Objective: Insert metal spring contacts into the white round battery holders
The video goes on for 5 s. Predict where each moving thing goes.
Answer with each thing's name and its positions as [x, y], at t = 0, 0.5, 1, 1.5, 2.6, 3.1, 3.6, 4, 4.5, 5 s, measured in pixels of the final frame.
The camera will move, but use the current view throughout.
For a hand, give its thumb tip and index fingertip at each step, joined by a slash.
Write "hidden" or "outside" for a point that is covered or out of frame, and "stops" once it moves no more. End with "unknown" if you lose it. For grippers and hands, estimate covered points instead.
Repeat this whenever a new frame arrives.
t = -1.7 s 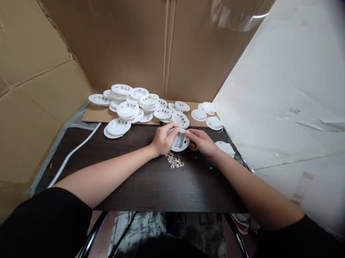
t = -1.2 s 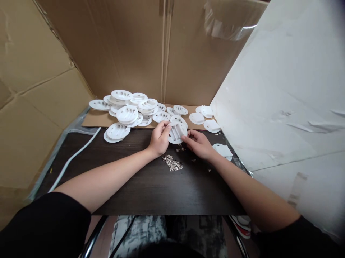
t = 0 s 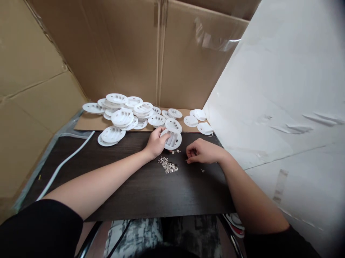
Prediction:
small metal spring contact: [188, 161] [183, 153] [180, 141] [179, 137] [180, 137] [179, 138] [178, 138] [178, 137] [180, 136] hidden
left hand: [173, 134]/[169, 132] [173, 136]/[172, 128] [179, 141]/[179, 141] [179, 139]/[179, 139] [177, 144]/[174, 134] [178, 143]/[174, 135] [178, 143]/[173, 134] [178, 142]/[172, 133] [179, 140]/[172, 131] [179, 141]/[175, 136]
right hand: [188, 162]/[193, 161] [185, 155]/[187, 156] [181, 143]/[184, 144] [181, 137]/[183, 136] [182, 138]/[182, 140] [182, 139]/[181, 141] [181, 140]/[180, 140] [181, 141]/[177, 140] [182, 138]/[182, 139] [181, 139]/[182, 143]

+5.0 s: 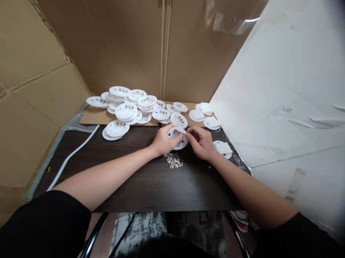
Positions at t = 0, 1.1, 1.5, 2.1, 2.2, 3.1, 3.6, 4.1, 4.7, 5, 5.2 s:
left hand: [184, 135]/[180, 131] [184, 137]/[179, 137] [184, 135]/[180, 134] [183, 136]/[179, 135] [183, 136]/[179, 135] [183, 136]/[179, 135] [184, 137]/[178, 136] [177, 127]/[174, 139] [177, 127]/[173, 139] [175, 126]/[177, 136] [173, 125]/[177, 134]
right hand: [187, 134]/[187, 138] [187, 136]/[187, 138] [185, 132]/[185, 134] [184, 132]/[182, 135] [184, 132]/[182, 136] [184, 133]/[182, 137] [183, 133]/[182, 139] [182, 135]/[183, 140] [183, 134]/[184, 144] [184, 133]/[182, 140] [185, 133]/[182, 137]

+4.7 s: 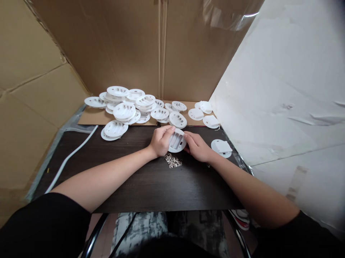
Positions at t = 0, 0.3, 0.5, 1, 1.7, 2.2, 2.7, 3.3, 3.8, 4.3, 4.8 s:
white round battery holder: [176, 140] [177, 139] [177, 139] [178, 135] [170, 113] [163, 110] stops
white round battery holder: [222, 147] [222, 147] [222, 147] [222, 147] [222, 147] [222, 149] [208, 136] [186, 132] [182, 128] [174, 125] [173, 127]
small metal spring contact: hidden hidden hidden hidden [182, 145] [182, 145] [182, 145] [182, 145] [182, 145] [179, 142] [182, 138]
left hand: [176, 126]/[172, 138] [174, 125]/[176, 135] [172, 124]/[177, 133] [175, 126]/[176, 128] [165, 114]/[163, 123] [159, 111]/[159, 118] [166, 116]/[164, 121] [183, 129]/[175, 129] [181, 128]/[173, 128] [173, 124]/[170, 125] [172, 127]/[170, 129]
right hand: [182, 134]/[183, 143] [183, 132]/[181, 139] [184, 132]/[181, 136] [186, 128]/[184, 133] [195, 126]/[194, 123] [207, 140]/[214, 132] [203, 134]/[203, 131] [189, 125]/[186, 125] [186, 125]/[185, 124] [180, 142]/[180, 139] [181, 139]/[181, 140]

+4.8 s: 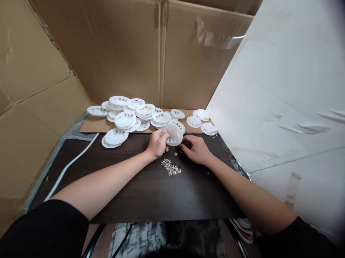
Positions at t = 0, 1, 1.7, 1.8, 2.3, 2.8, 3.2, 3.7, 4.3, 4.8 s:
white round battery holder: [172, 135] [181, 144] [179, 142] [179, 142] [178, 139] [179, 141] stops
small metal spring contact: [181, 145] [184, 135] [185, 136] [184, 136] [178, 143] [178, 144] [178, 144] [182, 140] stops
left hand: [171, 134]/[169, 137] [180, 143]/[182, 141] [180, 142]/[180, 138] [180, 141]/[180, 138] [179, 139]/[177, 138] [179, 139]/[177, 140] [179, 141]/[177, 141] [180, 140]/[179, 139] stops
right hand: [180, 146]/[180, 147] [187, 136]/[185, 133] [186, 136]/[186, 137] [187, 136]/[186, 137] [182, 145]/[177, 144] [181, 146]/[178, 147] [181, 147]/[179, 147] [184, 140]/[183, 142] [184, 138]/[184, 139] [182, 140]/[185, 139]

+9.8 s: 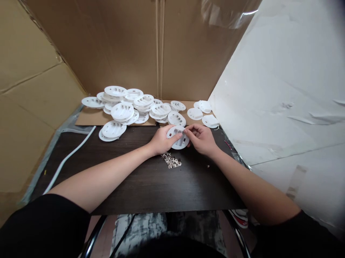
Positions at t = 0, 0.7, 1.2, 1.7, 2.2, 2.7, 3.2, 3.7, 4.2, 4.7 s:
small metal spring contact: [184, 129] [184, 128] [181, 133] [182, 132] [183, 136] [185, 131] [184, 131] stops

